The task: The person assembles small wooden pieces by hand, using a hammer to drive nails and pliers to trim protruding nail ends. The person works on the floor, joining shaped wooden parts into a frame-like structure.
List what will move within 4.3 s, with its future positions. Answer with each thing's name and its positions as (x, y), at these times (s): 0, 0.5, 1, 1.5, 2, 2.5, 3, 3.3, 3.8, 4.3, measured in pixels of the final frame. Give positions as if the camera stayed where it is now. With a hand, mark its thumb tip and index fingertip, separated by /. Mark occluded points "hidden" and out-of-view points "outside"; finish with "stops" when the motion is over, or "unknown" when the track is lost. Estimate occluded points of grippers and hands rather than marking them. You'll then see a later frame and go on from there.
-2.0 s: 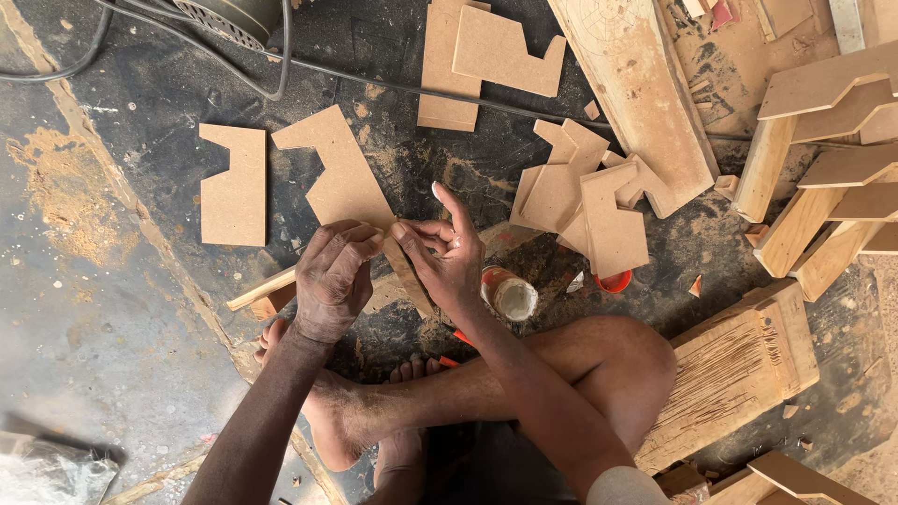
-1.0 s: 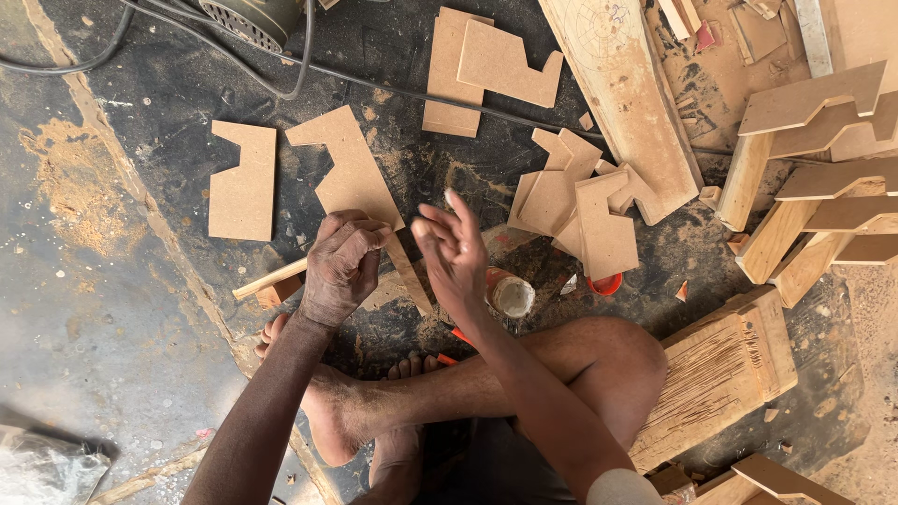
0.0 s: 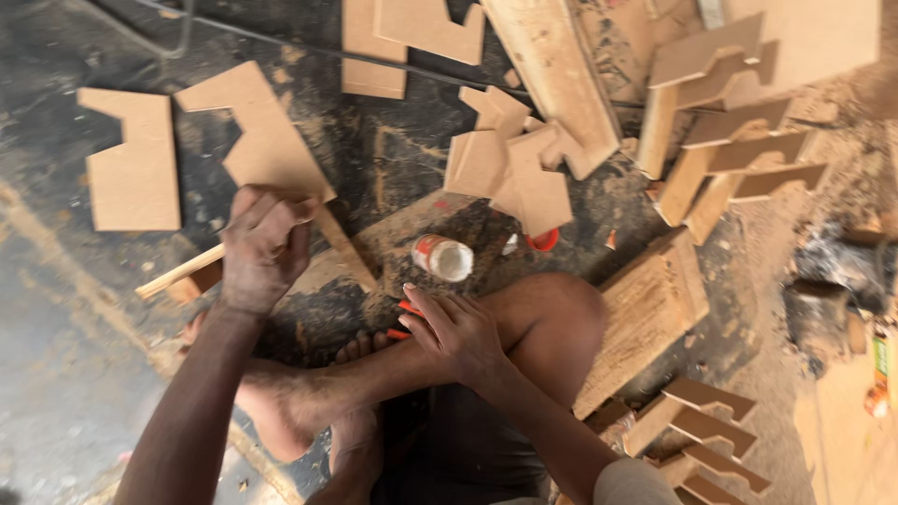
notched board joined to a wooden strip: (269, 140) (247, 159) (251, 165) (234, 137) (266, 129) (275, 128) (271, 129) (276, 128) (281, 126) (288, 126)
orange-handled pliers: (407, 320) (407, 320) (407, 320) (407, 320) (407, 320) (407, 320) (407, 320) (407, 320) (466, 295) (499, 296)
left hand: (302, 208)/(312, 209) (271, 206)/(272, 213) (259, 200)/(258, 194) (268, 197)/(267, 210) (306, 195)/(309, 202) (313, 198)/(316, 200) (310, 199)/(313, 198) (313, 194)/(315, 195) (320, 192)/(324, 191) (325, 188)/(327, 189)
right hand: (404, 319)/(409, 286) (606, 361)/(652, 366) (543, 430)/(611, 440) (528, 436)/(561, 411) (503, 402)/(517, 374) (355, 350)/(364, 325) (342, 342)/(365, 333) (343, 344)/(365, 327) (346, 338)/(366, 328) (525, 353)/(531, 348)

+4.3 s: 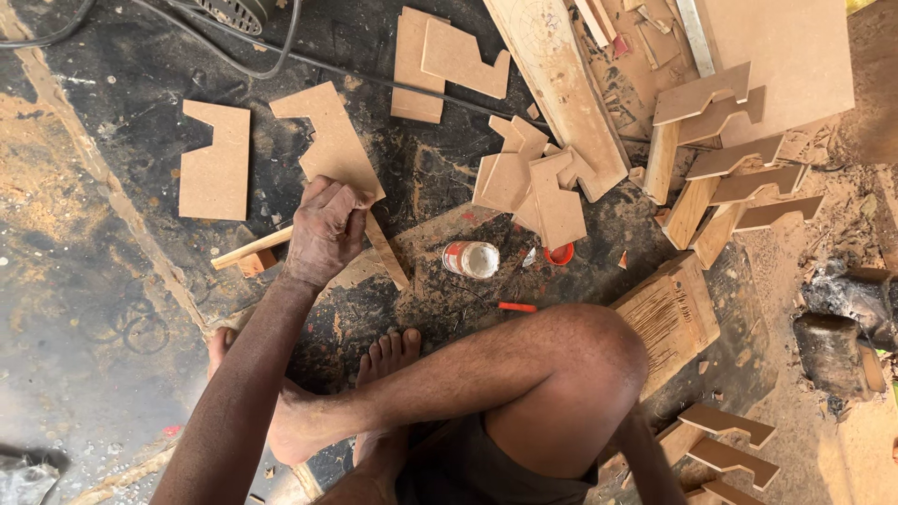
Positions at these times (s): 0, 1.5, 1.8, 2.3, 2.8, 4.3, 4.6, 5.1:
hammer with wooden handle: hidden (457, 228) (421, 219) (418, 225) (424, 215) (416, 225) (421, 151) (402, 150)
left hand: (362, 204)/(365, 204) (371, 209)/(360, 183) (374, 213)/(363, 182) (372, 213)/(362, 180) (373, 211)/(365, 183) (369, 215)/(359, 189) (365, 217)/(351, 193) (368, 236)/(348, 181)
right hand: (539, 374)/(546, 371) (477, 279)/(490, 225) (448, 268)/(455, 216) (445, 271)/(443, 221) (449, 263)/(454, 214) (444, 268)/(447, 217) (400, 208)/(444, 150) (381, 204)/(424, 146)

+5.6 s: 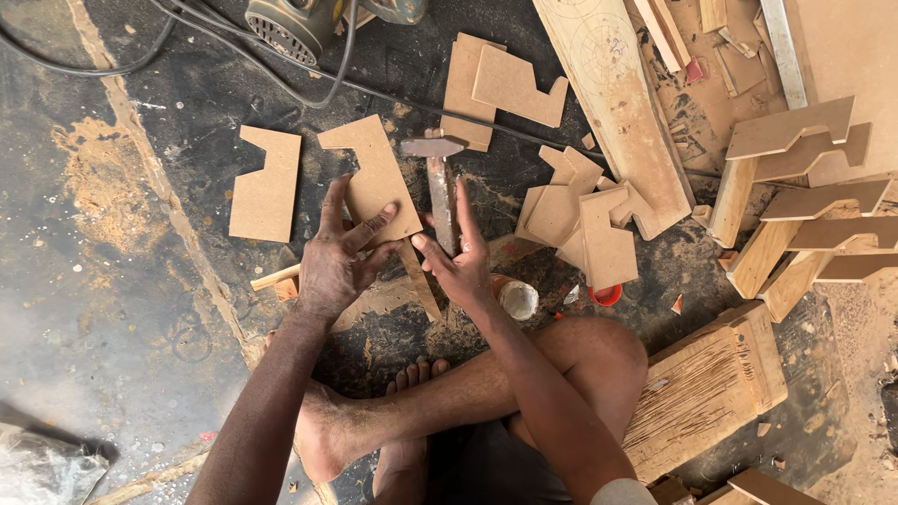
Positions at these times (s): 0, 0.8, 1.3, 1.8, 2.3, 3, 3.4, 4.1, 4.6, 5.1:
notched board joined to a wooden strip: (377, 180) (366, 180) (367, 180) (373, 180) (378, 176) (393, 170) (393, 168) (387, 168) stops
hammer with wooden handle: (439, 191) (447, 197) (452, 195) (457, 189) (460, 186) (451, 247) (453, 243) (481, 226) (459, 174) (455, 179)
left hand: (399, 252)/(395, 210) (392, 256)/(382, 213) (395, 257)/(384, 214) (399, 255)/(391, 212) (403, 248)/(397, 208) (414, 241)/(411, 201) (414, 240)/(412, 202) (411, 239)/(403, 200) (406, 242)/(398, 202) (405, 243)/(397, 205)
right hand: (418, 236)/(463, 181) (416, 237)/(463, 188) (419, 234)/(472, 190) (422, 231)/(476, 186) (428, 226)/(478, 177) (469, 289)/(475, 238) (489, 285)/(501, 239) (476, 270)/(505, 218) (428, 217)/(474, 167) (427, 219)/(472, 171)

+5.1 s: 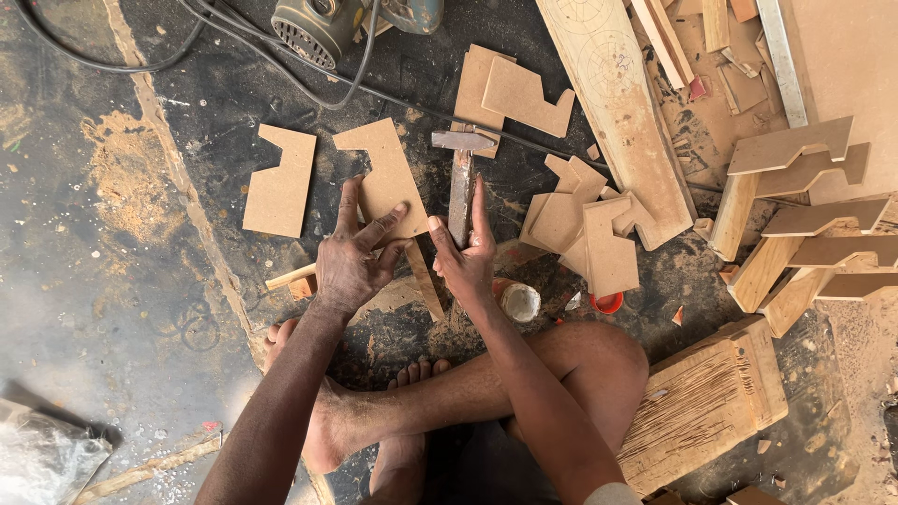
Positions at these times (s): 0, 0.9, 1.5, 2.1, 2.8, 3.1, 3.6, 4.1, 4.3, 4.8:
hammer with wooden handle: (462, 185) (439, 195) (470, 208) (520, 249) (455, 244) (454, 250) (448, 243) (458, 242) (485, 260) (495, 246)
right hand: (433, 223)/(479, 179) (419, 234)/(460, 179) (468, 249)/(497, 203) (509, 292)/(535, 249) (475, 291)/(486, 244) (480, 291)/(498, 248) (469, 289)/(478, 248) (473, 289)/(486, 244) (480, 297)/(502, 259) (484, 289)/(509, 248)

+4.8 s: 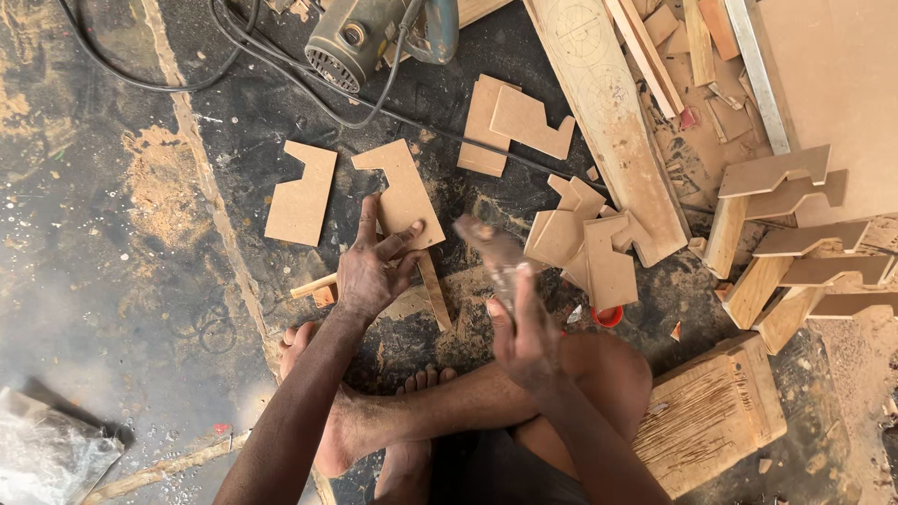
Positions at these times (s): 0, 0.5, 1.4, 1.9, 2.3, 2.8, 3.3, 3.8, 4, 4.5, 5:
notched board joined to a wooden strip: (404, 192) (403, 191) (403, 189) (405, 191) (401, 190) (391, 227) (390, 252) (376, 206) (372, 208) (373, 222) (375, 221)
hammer with wooden handle: (500, 260) (440, 264) (456, 261) (481, 244) (452, 260) (478, 228) (470, 239) (460, 218) (435, 207) (440, 221) (440, 222)
left hand: (422, 259)/(420, 226) (419, 256)/(418, 223) (417, 257)/(418, 224) (421, 257)/(416, 225) (420, 258)/(414, 224) (395, 264)/(388, 229) (407, 271)/(383, 224) (382, 275)/(369, 215) (377, 272)/(340, 199) (371, 286)/(342, 218) (374, 286)/(344, 218)
right hand: (489, 302)/(514, 262) (465, 308)/(479, 265) (479, 299)/(495, 257) (481, 285)/(505, 238) (472, 298)/(489, 256) (451, 275)/(499, 222) (441, 288)/(484, 230) (432, 260)/(476, 211) (413, 249)/(456, 201) (417, 260)/(455, 213) (417, 262)/(454, 214)

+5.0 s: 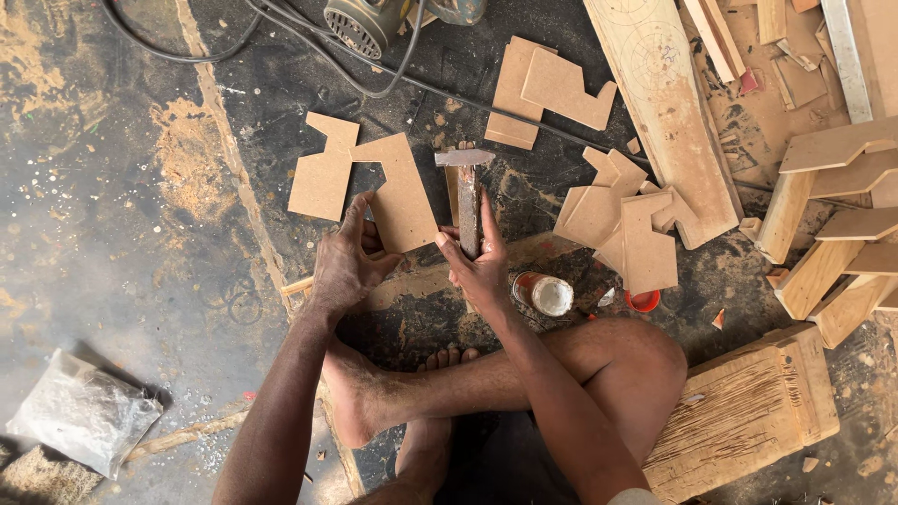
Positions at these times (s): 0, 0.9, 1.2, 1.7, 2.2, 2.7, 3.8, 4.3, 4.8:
notched board joined to a wooden strip: (401, 196) (431, 175) (435, 168) (436, 169) (434, 172) (434, 172) (416, 183) (402, 190) (396, 197)
hammer with wooden handle: (467, 198) (495, 171) (498, 164) (498, 165) (496, 167) (498, 167) (482, 183) (467, 190) (461, 199)
left hand: (400, 262)/(370, 193) (252, 327)/(240, 317) (205, 380)/(191, 368) (188, 370)/(173, 359) (184, 372)/(182, 361) (209, 340)/(210, 338) (194, 325)/(181, 318) (357, 259)/(360, 255) (386, 252)/(388, 243)
right hand: (443, 238)/(483, 190) (470, 212)/(506, 161) (473, 207)/(510, 157) (475, 208)/(512, 159) (473, 211)/(510, 161) (475, 212)/(510, 160) (457, 224)/(494, 173) (446, 233)/(484, 184) (440, 241)/(479, 192)

